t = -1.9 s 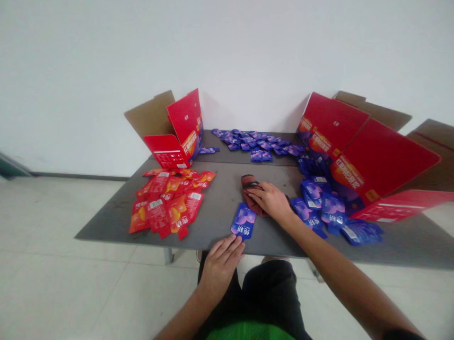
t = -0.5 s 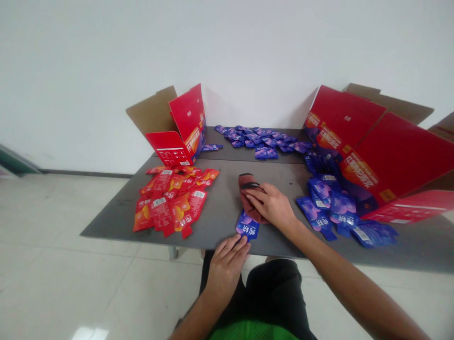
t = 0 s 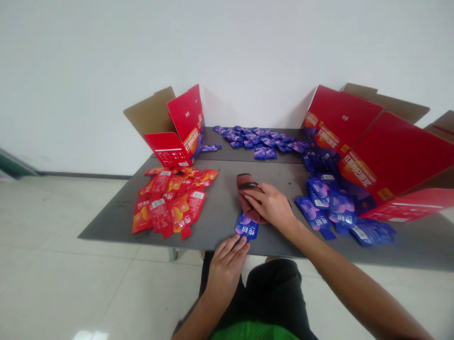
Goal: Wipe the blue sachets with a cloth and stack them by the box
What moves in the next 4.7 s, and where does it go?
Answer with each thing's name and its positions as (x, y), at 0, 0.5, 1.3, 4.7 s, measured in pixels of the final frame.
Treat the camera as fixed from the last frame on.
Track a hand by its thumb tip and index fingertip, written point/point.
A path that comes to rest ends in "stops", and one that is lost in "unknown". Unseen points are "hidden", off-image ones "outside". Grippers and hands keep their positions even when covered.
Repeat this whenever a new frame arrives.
reddish-brown cloth with black trim: (249, 196) (256, 193) (289, 232) (288, 231)
blue sachet: (248, 224) (249, 222) (249, 210) hidden
blue sachet: (265, 153) (265, 153) (265, 153) (253, 181)
left hand: (246, 255)/(251, 246) (248, 256)/(252, 247) (248, 218)/(244, 223) (252, 176)/(247, 183)
right hand: (247, 198)/(243, 193) (257, 192)/(252, 186) (291, 230)/(285, 219) (305, 245)/(288, 236)

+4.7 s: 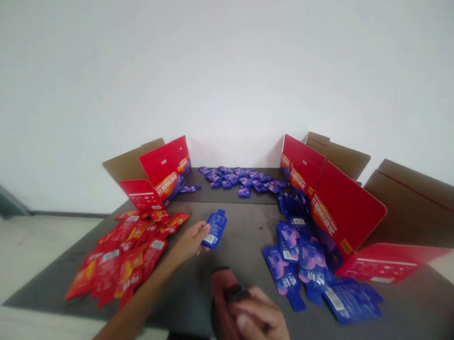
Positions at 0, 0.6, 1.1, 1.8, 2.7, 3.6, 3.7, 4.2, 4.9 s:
reddish-brown cloth with black trim: (228, 302) (238, 307) (184, 288) (201, 249) (197, 260) (193, 273) (201, 248) (200, 247) (197, 253)
blue sachet: (214, 230) (197, 271) (201, 257) (196, 278) (190, 288) (196, 280) (197, 279) (197, 279) (195, 289)
left hand: (212, 224)/(212, 230) (197, 320)/(203, 291) (201, 336)/(203, 316) (202, 334)/(204, 309) (202, 334)/(204, 311) stops
right hand: (242, 326)/(230, 310) (241, 297)/(238, 284) (188, 289)/(184, 282) (200, 253)/(199, 248) (196, 257)/(195, 253) (195, 264)/(194, 259) (201, 248)/(200, 244) (199, 246)/(199, 244) (193, 250)/(194, 246)

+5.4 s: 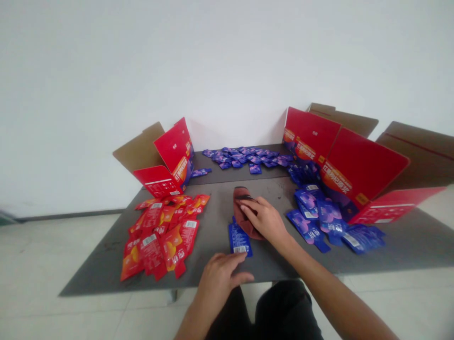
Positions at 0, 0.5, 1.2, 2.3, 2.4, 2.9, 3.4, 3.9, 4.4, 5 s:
reddish-brown cloth with black trim: (244, 210) (278, 247) (279, 250) (237, 250) (237, 242) (236, 230) (238, 227) (241, 221) (240, 224) (240, 219)
blue sachet: (240, 238) (240, 238) (247, 246) (242, 230) (244, 265) (246, 257) (246, 254) (245, 250) stops
left hand: (250, 268)/(247, 252) (246, 230)/(236, 216) (248, 270)/(254, 264) (250, 288)/(259, 278) (250, 289)/(259, 278) (249, 289)/(259, 280) (249, 288)/(259, 280) stops
right hand: (245, 206)/(240, 201) (282, 247)/(276, 234) (282, 247)/(276, 234) (238, 246)/(233, 241) (237, 240)/(233, 236) (238, 233)/(234, 229) (240, 229)/(236, 226) (241, 224)/(238, 220) (240, 225)/(236, 221) (240, 219)/(237, 216)

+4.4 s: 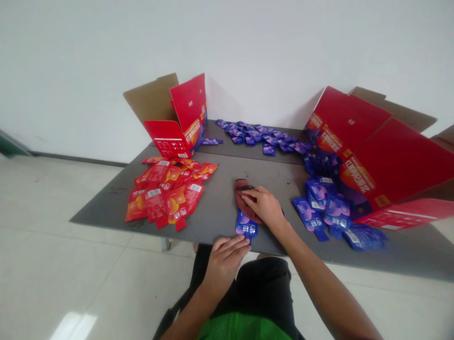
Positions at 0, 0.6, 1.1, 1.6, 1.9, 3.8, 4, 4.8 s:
reddish-brown cloth with black trim: (245, 198) (246, 194) (281, 231) (284, 234) (280, 233) hidden hidden hidden
blue sachet: (246, 225) (246, 223) (250, 216) (247, 200) (260, 189) hidden hidden hidden
blue sachet: (269, 150) (269, 150) (269, 150) (269, 150) (269, 150) (272, 150) (271, 149) (245, 188)
left hand: (245, 252)/(253, 249) (245, 252)/(253, 249) (256, 223)/(249, 205) (245, 205)/(241, 213) (263, 179)/(254, 191) (278, 154)/(271, 148) (275, 152)/(271, 147) (246, 188)/(242, 196)
right hand: (245, 199)/(241, 195) (246, 194)/(243, 191) (284, 226)/(280, 215) (287, 229)/(281, 218) (283, 234)/(277, 224) unknown

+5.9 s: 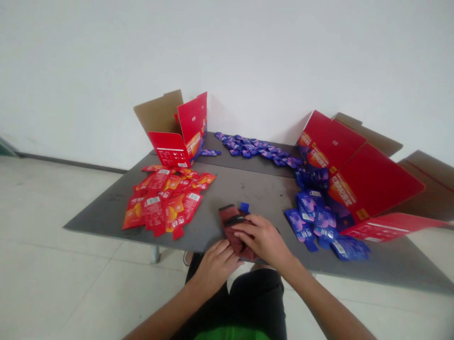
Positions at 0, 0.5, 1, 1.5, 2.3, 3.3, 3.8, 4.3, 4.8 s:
reddish-brown cloth with black trim: (236, 230) (233, 221) (232, 228) (231, 230) (241, 203) (243, 201) (253, 194) (281, 242) (280, 244)
blue sachet: (244, 210) (245, 206) (244, 209) (244, 210) (239, 232) (239, 231) (242, 225) (238, 226) (250, 223)
left hand: (243, 261)/(243, 252) (243, 259)/(244, 250) (243, 258)/(243, 252) (243, 258)/(243, 252) (244, 257)/(245, 248) (244, 259)/(245, 249) (248, 254)/(247, 243) (248, 214)/(242, 207) (247, 235)/(251, 232)
right hand: (242, 229)/(236, 223) (236, 220)/(231, 216) (235, 224)/(229, 220) (233, 225)/(229, 221) (239, 205)/(236, 201) (241, 203)/(237, 198) (255, 191)/(251, 185) (284, 239)/(280, 228) (283, 242)/(279, 230)

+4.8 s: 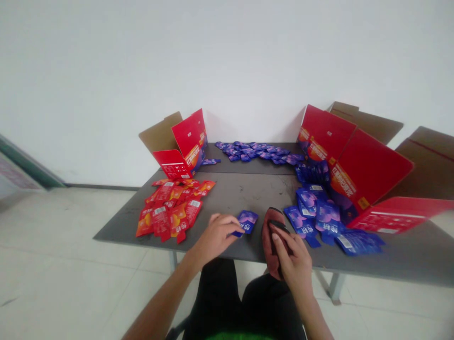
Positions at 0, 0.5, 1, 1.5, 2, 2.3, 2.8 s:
reddish-brown cloth with black trim: (274, 241) (235, 228) (231, 233) (236, 222) (242, 218) (233, 233) (240, 221)
blue sachet: (245, 223) (245, 214) (247, 216) (237, 239) (240, 236) (247, 216) (238, 238)
left hand: (241, 234)/(245, 231) (240, 261)/(245, 253) stops
right hand: (276, 238)/(273, 228) (238, 227)/(234, 221) (235, 225)/(230, 219) (237, 221)/(234, 217) (241, 219)/(238, 215) (236, 228)/(232, 224) (239, 221)/(235, 217)

